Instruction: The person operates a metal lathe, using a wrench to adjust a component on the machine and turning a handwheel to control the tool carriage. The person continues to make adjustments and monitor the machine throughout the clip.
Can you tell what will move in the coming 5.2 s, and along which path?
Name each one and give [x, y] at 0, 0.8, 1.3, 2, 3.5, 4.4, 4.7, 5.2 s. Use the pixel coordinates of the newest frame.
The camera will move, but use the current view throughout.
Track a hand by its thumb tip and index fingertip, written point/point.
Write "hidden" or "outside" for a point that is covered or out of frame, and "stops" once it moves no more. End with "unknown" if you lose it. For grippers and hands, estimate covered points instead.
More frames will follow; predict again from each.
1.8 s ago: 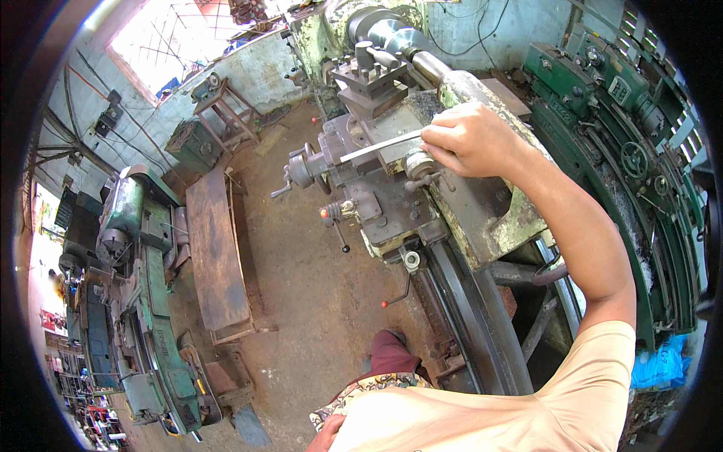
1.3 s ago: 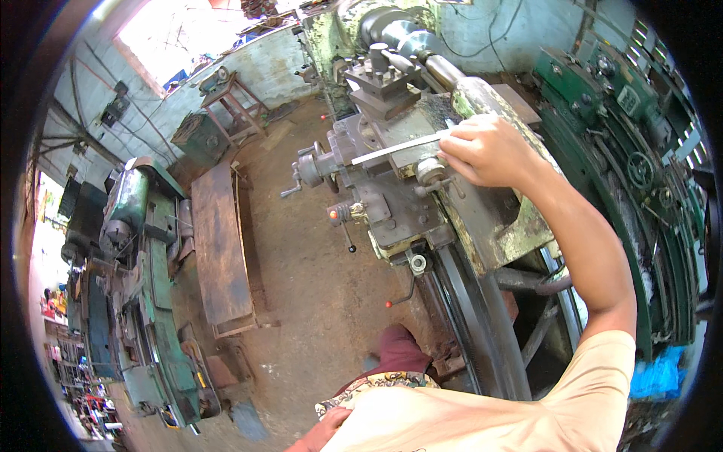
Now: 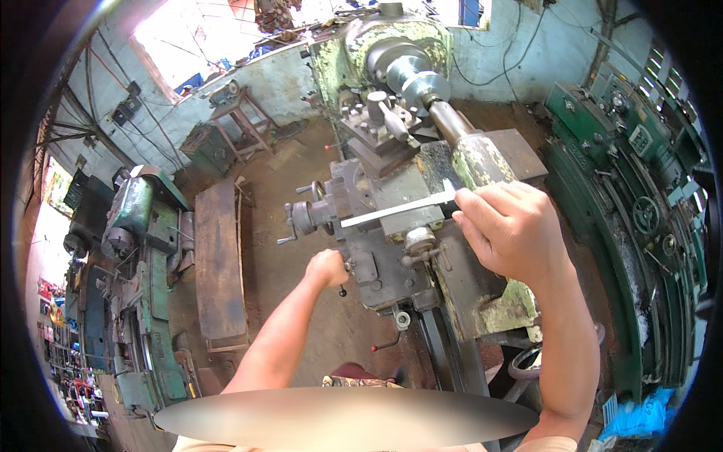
right hand: [461, 218]/[466, 204] [483, 426]/[495, 436] [501, 410]/[503, 420] [464, 421]/outside [476, 241]/[475, 212] [480, 227]/[485, 208] [479, 228]/[482, 206] [484, 225]/[486, 199]

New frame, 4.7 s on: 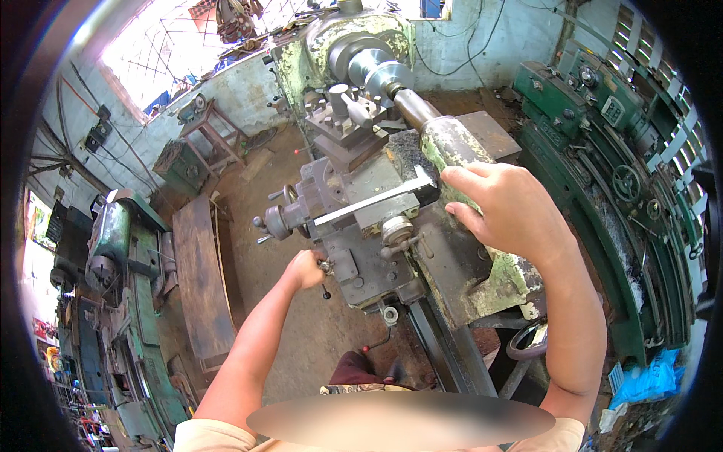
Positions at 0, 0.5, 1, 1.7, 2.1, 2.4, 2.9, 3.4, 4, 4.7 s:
lathe feed lever with red knob: [319, 266] [319, 266] [319, 265] [320, 265] [320, 265] [319, 265] [319, 266] [314, 264] [299, 256] [301, 258]
left hand: [320, 275]/[323, 264] [320, 275]/[324, 263] [320, 275]/[323, 264] [321, 275]/[324, 263] [320, 276]/[324, 264] [320, 275]/[324, 263] [320, 275]/[324, 263] [316, 273]/[316, 265] [302, 261]/[306, 252] [305, 267]/[306, 261]
right hand: [455, 206]/[455, 183] [460, 203]/[458, 175] [459, 205]/[460, 178] [455, 209]/[454, 181] [455, 210]/[453, 182] [454, 210]/[451, 184] [455, 210]/[452, 182] [440, 219]/[442, 193] [434, 188]/[430, 175] [449, 177]/[446, 165]

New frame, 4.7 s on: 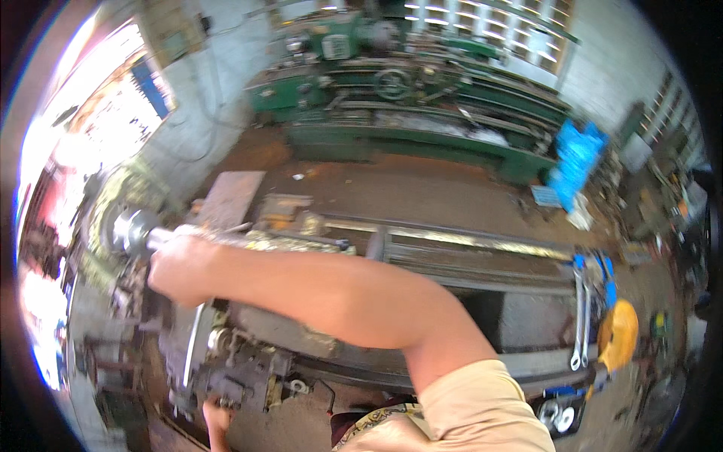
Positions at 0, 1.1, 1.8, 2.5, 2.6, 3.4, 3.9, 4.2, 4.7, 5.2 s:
lathe feed lever with red knob: [220, 406] [233, 397] [234, 395] [236, 391] [235, 388] [233, 397] stops
left hand: [229, 408]/[226, 403] [239, 403]/[235, 391] [240, 401]/[235, 390] [244, 396]/[238, 390] [243, 396]/[239, 389] [242, 403]/[233, 390] stops
right hand: [187, 292]/[181, 284] [210, 307]/[194, 290] [212, 305]/[194, 289] [214, 302]/[191, 285] [217, 296]/[193, 282] [209, 312]/[192, 291] [205, 312]/[191, 292] stops

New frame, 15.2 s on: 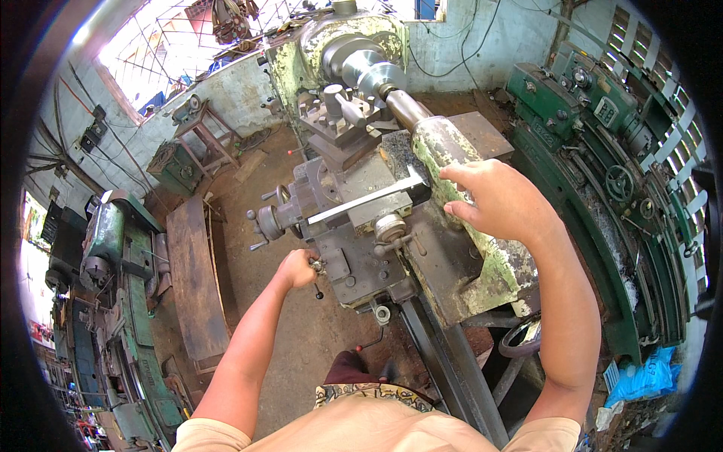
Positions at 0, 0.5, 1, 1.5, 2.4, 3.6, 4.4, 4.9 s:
left hand: [312, 275]/[315, 261] [312, 276]/[315, 262] [314, 279]/[315, 260] [313, 279]/[315, 261] [313, 279]/[315, 261] [320, 274]/[323, 262] [317, 274]/[320, 260] [305, 279]/[303, 276]
right hand: [452, 207]/[453, 182] [452, 206]/[453, 183] [451, 205]/[454, 182] [452, 206]/[453, 183] [451, 208]/[453, 184] [468, 200]/[468, 180] [439, 221]/[442, 205] [435, 211]/[439, 193]

